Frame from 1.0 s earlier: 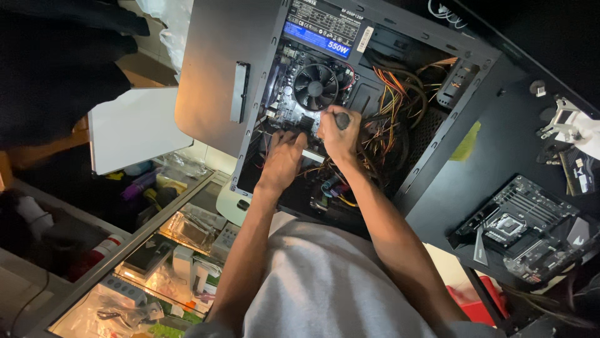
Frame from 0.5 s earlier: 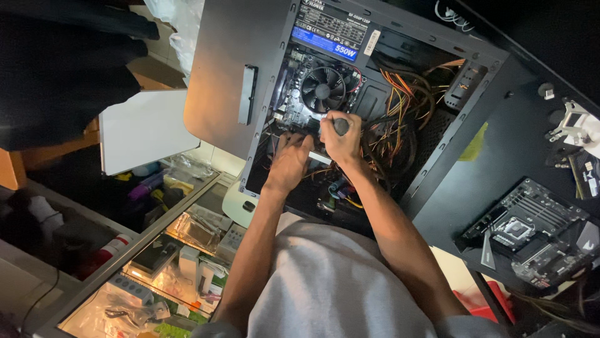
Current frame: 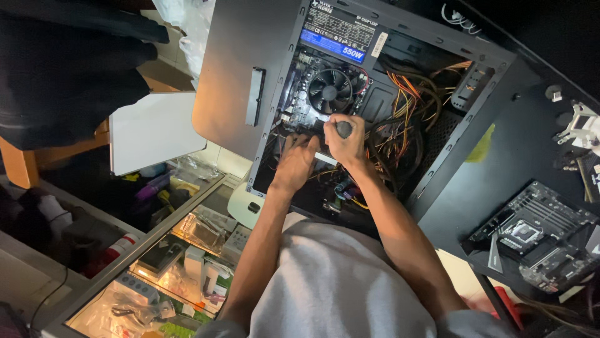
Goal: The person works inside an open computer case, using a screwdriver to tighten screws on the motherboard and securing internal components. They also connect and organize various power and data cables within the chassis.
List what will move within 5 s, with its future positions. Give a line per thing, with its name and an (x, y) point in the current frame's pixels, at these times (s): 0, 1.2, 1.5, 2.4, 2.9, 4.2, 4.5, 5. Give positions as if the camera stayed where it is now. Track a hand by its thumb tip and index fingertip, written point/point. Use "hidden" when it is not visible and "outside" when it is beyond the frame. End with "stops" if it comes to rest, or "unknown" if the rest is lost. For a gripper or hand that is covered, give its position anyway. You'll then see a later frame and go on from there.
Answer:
black-handled screwdriver: (343, 130) (337, 129) (380, 138) (475, 172) (461, 215) hidden hidden hidden
graphics card with white label: (318, 155) (318, 155) (318, 155) (318, 155) (318, 155) (306, 153) stops
left hand: (310, 158)/(315, 150) (309, 158)/(316, 149) (312, 157)/(323, 150) (460, 213)/(472, 211) (398, 184)/(428, 178) (281, 156)/(292, 148) (288, 152)/(292, 150) (282, 158)/(284, 157)
right hand: (329, 123)/(332, 142) (320, 125)/(328, 143) (352, 114)/(358, 150) (462, 167)/(485, 162) (508, 170)/(535, 171) (333, 167)/(328, 148) stops

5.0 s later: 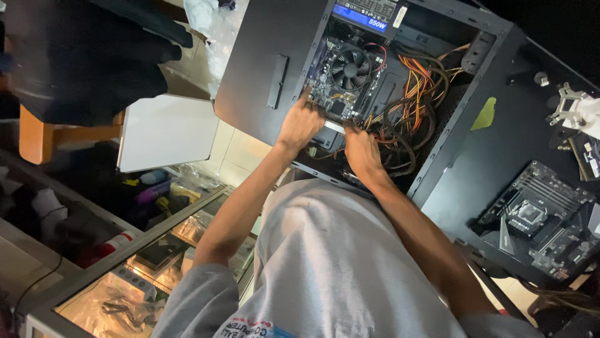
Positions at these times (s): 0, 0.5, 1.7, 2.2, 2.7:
graphics card with white label: (328, 123) (329, 124) (330, 124) (334, 120) (349, 122)
left hand: (310, 117)/(311, 118) (306, 120)/(308, 123) (317, 116)/(318, 115) (319, 113)/(321, 111) (327, 118)/(331, 103)
right hand: (351, 141)/(347, 124) (351, 139)/(346, 124) (352, 139)/(348, 127) (355, 127)/(352, 117) (374, 126)/(373, 117)

